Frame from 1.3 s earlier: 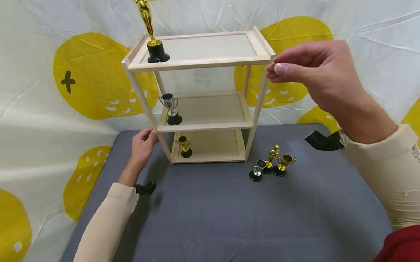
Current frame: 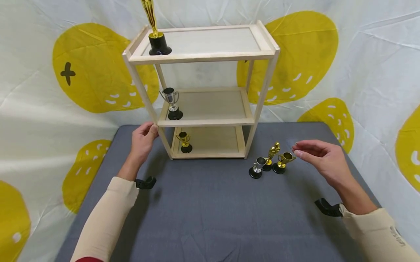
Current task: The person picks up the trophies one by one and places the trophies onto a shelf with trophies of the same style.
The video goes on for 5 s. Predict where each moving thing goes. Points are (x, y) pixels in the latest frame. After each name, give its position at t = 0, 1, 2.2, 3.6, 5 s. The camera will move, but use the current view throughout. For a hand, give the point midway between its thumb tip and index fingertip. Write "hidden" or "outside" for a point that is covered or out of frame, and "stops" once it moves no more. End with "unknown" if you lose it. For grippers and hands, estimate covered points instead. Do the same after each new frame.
small gold cup trophy: (283, 163) (283, 163) (283, 162) (290, 158) (262, 154)
right hand: (302, 151) (296, 156) (294, 157) (300, 153) (270, 150)

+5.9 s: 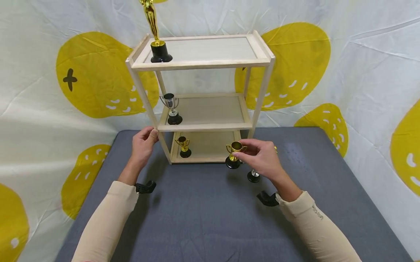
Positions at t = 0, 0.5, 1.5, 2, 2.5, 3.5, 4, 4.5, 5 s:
small gold cup trophy: (234, 155) (224, 152) (214, 149) (211, 149) (209, 148) (206, 146) stops
right hand: (240, 151) (229, 148) (218, 144) (215, 144) (213, 143) (209, 140) stops

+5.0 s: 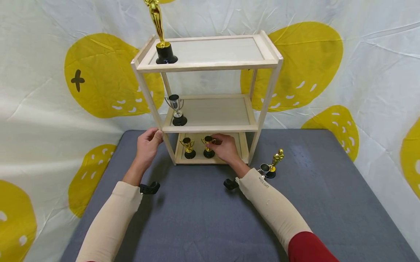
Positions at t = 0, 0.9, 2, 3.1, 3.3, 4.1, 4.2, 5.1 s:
small silver cup trophy: (263, 170) (263, 170) (263, 170) (263, 170) (263, 170) (261, 175) (261, 175) (254, 174)
right hand: (212, 142) (213, 144) (245, 156) (278, 171) (276, 171) (270, 171) (268, 171) (260, 168)

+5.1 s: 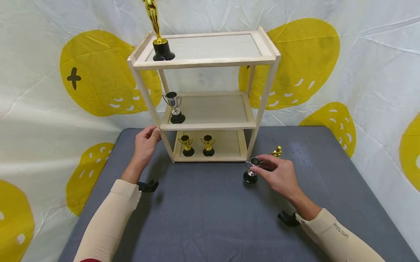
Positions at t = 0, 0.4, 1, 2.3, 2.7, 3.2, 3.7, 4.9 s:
small silver cup trophy: (252, 171) (247, 162) (235, 152) (217, 128) (212, 120) (208, 110) (203, 105) (198, 102)
right hand: (258, 165) (253, 156) (242, 144) (222, 119) (217, 110) (212, 98) (206, 93) (199, 89)

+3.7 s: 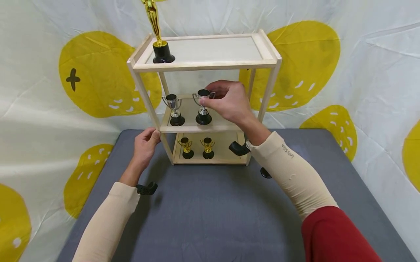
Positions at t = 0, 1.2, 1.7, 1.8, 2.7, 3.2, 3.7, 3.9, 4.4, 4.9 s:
right hand: (206, 95) (199, 91) (200, 93) (200, 93) (202, 97) (202, 98) (203, 99) (205, 98) (217, 97) (228, 107)

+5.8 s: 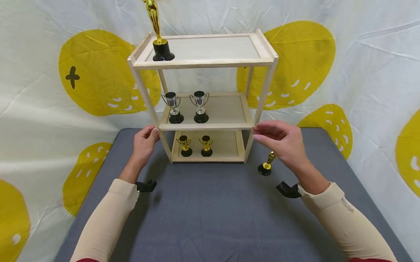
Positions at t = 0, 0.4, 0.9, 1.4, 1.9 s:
right hand: (260, 133) (279, 142) (291, 145) (283, 151) (278, 154)

